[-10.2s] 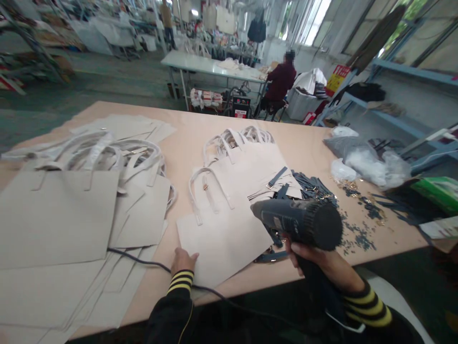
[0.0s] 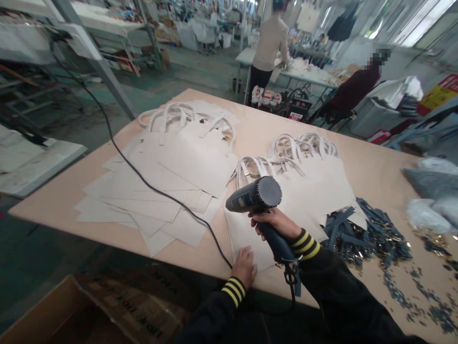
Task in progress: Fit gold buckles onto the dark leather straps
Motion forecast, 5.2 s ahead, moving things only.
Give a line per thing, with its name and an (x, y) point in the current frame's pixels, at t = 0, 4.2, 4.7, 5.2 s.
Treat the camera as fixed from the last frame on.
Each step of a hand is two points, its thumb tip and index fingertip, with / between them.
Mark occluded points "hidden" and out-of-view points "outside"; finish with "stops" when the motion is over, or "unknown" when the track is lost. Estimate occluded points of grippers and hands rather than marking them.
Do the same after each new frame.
dark blue heat gun: (259, 203) (366, 220) hidden hidden
small stack of beige bag panels with handles: (263, 227) (279, 220) (281, 215) (270, 210)
left hand: (254, 267)/(255, 256) (258, 225)/(255, 215) (258, 191)/(253, 188) (244, 200)/(241, 196)
right hand: (253, 217)/(252, 216) (352, 235)/(335, 225) unknown

